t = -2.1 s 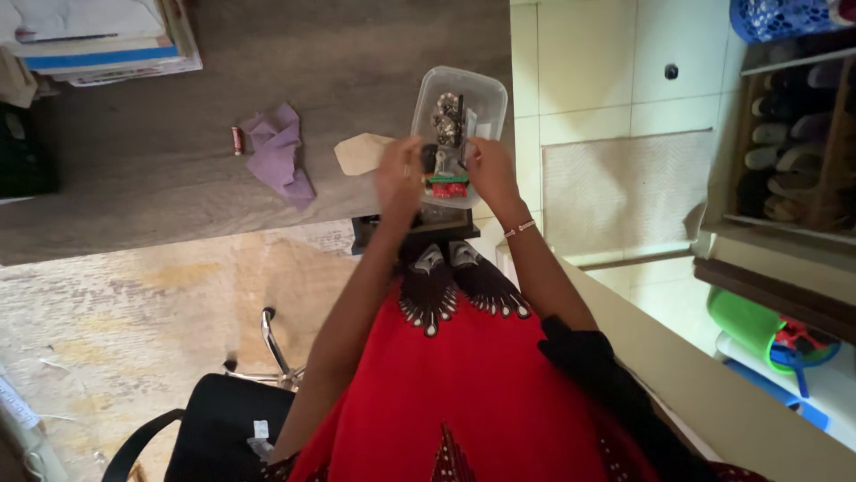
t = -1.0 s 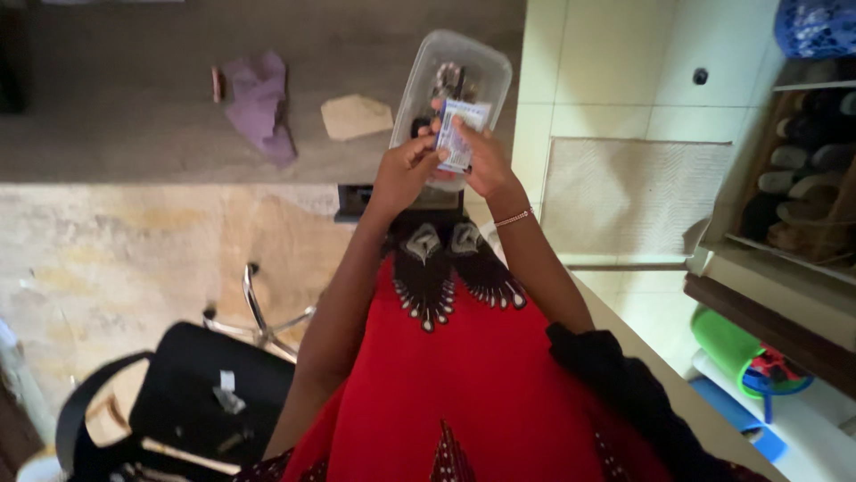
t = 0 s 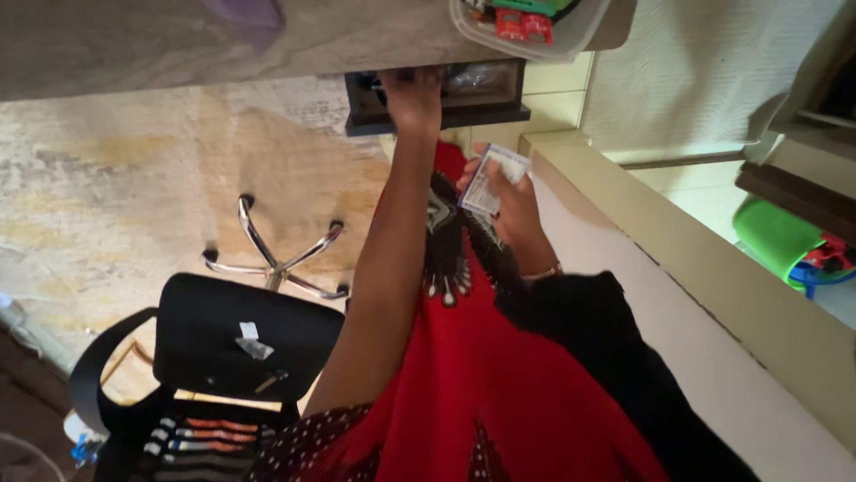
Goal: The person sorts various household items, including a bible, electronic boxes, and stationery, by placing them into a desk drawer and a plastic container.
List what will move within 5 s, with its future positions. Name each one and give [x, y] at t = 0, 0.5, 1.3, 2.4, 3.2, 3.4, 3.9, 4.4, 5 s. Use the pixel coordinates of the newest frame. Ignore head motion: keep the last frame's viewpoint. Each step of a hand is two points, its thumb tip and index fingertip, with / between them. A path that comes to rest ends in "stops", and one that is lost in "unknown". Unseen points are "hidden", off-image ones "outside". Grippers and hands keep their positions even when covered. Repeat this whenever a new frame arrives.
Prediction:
stack of white and blue cards: [494, 179] [491, 131] [421, 98] [427, 95] [408, 114] [407, 108] [403, 109] [386, 110] [386, 110]
left hand: [386, 73]/[401, 63] [401, 158]/[412, 144] [396, 110]/[387, 105] [393, 97]/[395, 81] [389, 93]/[384, 88] [390, 88]/[384, 78] [384, 106]/[376, 88] [371, 123]/[364, 105] [456, 127]/[448, 109]
right hand: [496, 163]/[479, 151] [483, 120]/[474, 100] [455, 80]/[446, 80] [439, 110]/[445, 81] [444, 89]/[426, 71] [439, 81]/[438, 69] [423, 108]/[413, 95] [443, 108]/[441, 83] [580, 116]/[594, 102]

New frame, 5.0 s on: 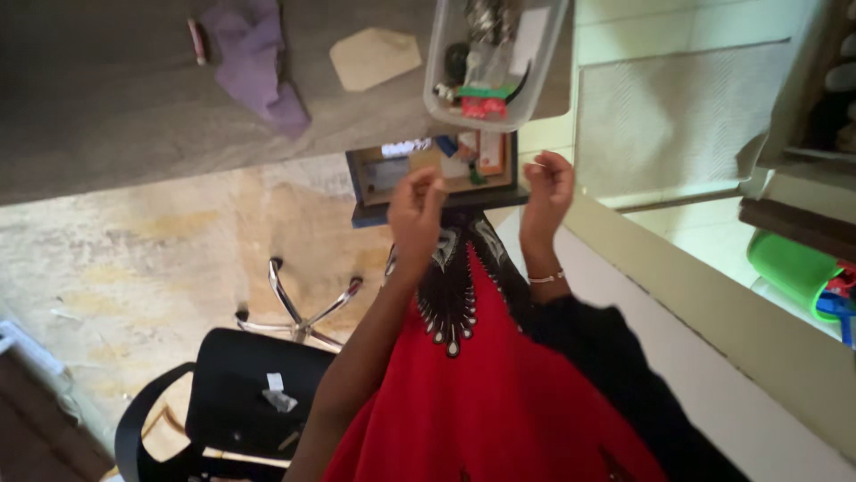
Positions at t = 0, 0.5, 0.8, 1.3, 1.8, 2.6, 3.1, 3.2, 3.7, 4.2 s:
red and white sachets: [483, 107] [483, 107] [483, 107] [494, 98] [508, 87] [533, 119] [468, 189] [460, 178] hidden hidden
small green stick: [481, 92] [481, 92] [481, 92] [500, 76] [523, 56] [560, 113] [481, 178] [472, 168] hidden hidden
small clear plastic bag: [487, 67] [487, 67] [487, 67] [493, 86] [492, 77] [456, 109] [375, 209] [369, 218] [373, 241] [385, 240]
left hand: [434, 182]/[427, 170] [490, 82]/[472, 37] [495, 119]/[481, 42] [506, 105]/[495, 88] [507, 74]/[506, 63] [449, 126]/[449, 110] [363, 192]/[370, 198] [360, 203]/[366, 207] [362, 225]/[366, 225] [375, 225]/[379, 221]
right hand: [537, 168]/[546, 156] [528, 127]/[538, 96] [531, 125]/[537, 95] [532, 121]/[536, 91] [540, 108]/[545, 73] [544, 123]/[537, 108] [469, 193]/[474, 172] [462, 181]/[465, 162] [449, 173]/[447, 161] [449, 167]/[433, 152]

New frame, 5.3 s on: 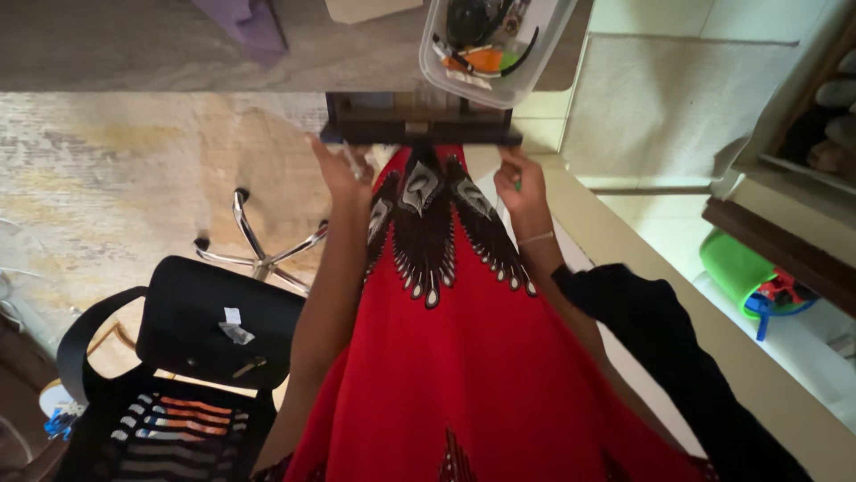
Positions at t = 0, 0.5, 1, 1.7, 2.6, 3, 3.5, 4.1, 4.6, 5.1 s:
small green stick: [516, 183] [502, 158] [490, 135] hidden hidden hidden hidden [500, 117] hidden hidden
small clear plastic bag: [353, 161] [343, 121] [433, 115] hidden hidden hidden hidden hidden hidden hidden
black eyeglass temple arm: outside outside outside outside outside outside [574, 54] [561, 38] [567, 10] [499, 2]
left hand: [307, 142]/[349, 133] [311, 98]/[345, 91] [429, 108]/[426, 104] [425, 142]/[426, 136] [488, 31]/[491, 16] [506, 14]/[492, 12] [528, 61]/[520, 45] outside outside outside
right hand: [509, 152]/[514, 147] [498, 99]/[499, 101] [476, 130]/[479, 118] [475, 127]/[479, 115] [581, 81]/[583, 64] [585, 72]/[582, 56] [582, 46]/[561, 50] [542, 60]/[555, 39] [547, 26]/[556, 6] [465, 9]/outside

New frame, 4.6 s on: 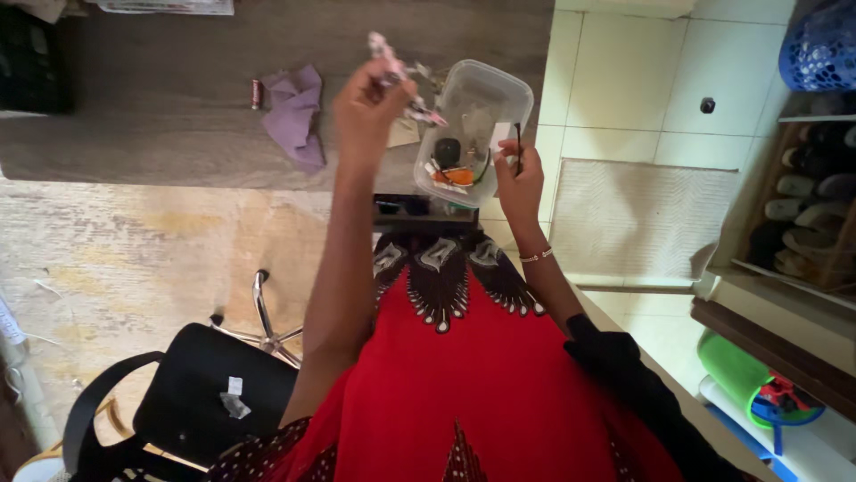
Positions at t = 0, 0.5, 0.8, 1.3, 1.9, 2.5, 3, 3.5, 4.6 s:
black top desk drawer: [421, 214] [421, 214] [421, 214] [421, 214] [421, 214] [419, 224] [402, 216] hidden hidden
black eyeglass temple arm: [518, 147] [470, 141] [429, 146] [375, 110] [373, 119] stops
bunch of bead necklaces and chains: [404, 80] [355, 84] [345, 81] stops
curved black eyeglass temple arm: [483, 170] [483, 170] [483, 170] [483, 170] [483, 170] [483, 170] [483, 170] [483, 170] [485, 122]
small round black object: [447, 151] [447, 151] [447, 151] [447, 151] [447, 151] [447, 151] [447, 151] [447, 151] [449, 127]
left hand: [409, 85]/[400, 68] [351, 82]/[351, 66] [324, 84]/[325, 66] [363, 126]/[363, 114] [341, 221]/[334, 222] [362, 216]/[377, 214] [343, 206]/[374, 200] [386, 196]/[390, 197] [461, 136]/[458, 121]
right hand: [498, 156]/[503, 146] [443, 146]/[448, 136] [402, 157]/[411, 133] [374, 155]/[394, 115] [514, 229]/[508, 231] [487, 221]/[481, 224] [471, 212]/[467, 209] [505, 189]/[506, 183] [510, 170]/[522, 144]

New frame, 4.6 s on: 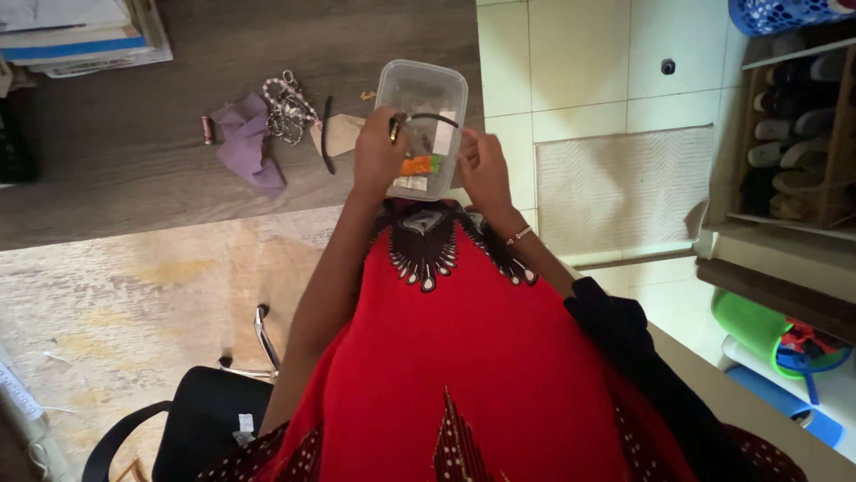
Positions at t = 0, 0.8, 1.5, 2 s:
curved black eyeglass temple arm: [428, 118] [347, 112] [349, 136] [350, 150]
small round black object: [396, 130] [337, 105] [350, 101] [333, 116]
white paper slip: [444, 133] [433, 137] [423, 141] [443, 143]
left hand: [404, 134]/[398, 120] [338, 103]/[335, 98] [346, 105]/[329, 75] [420, 115]/[421, 102]
right hand: [457, 158]/[463, 131] [424, 133]/[419, 120] [427, 124]/[431, 96] [459, 137]/[473, 110]

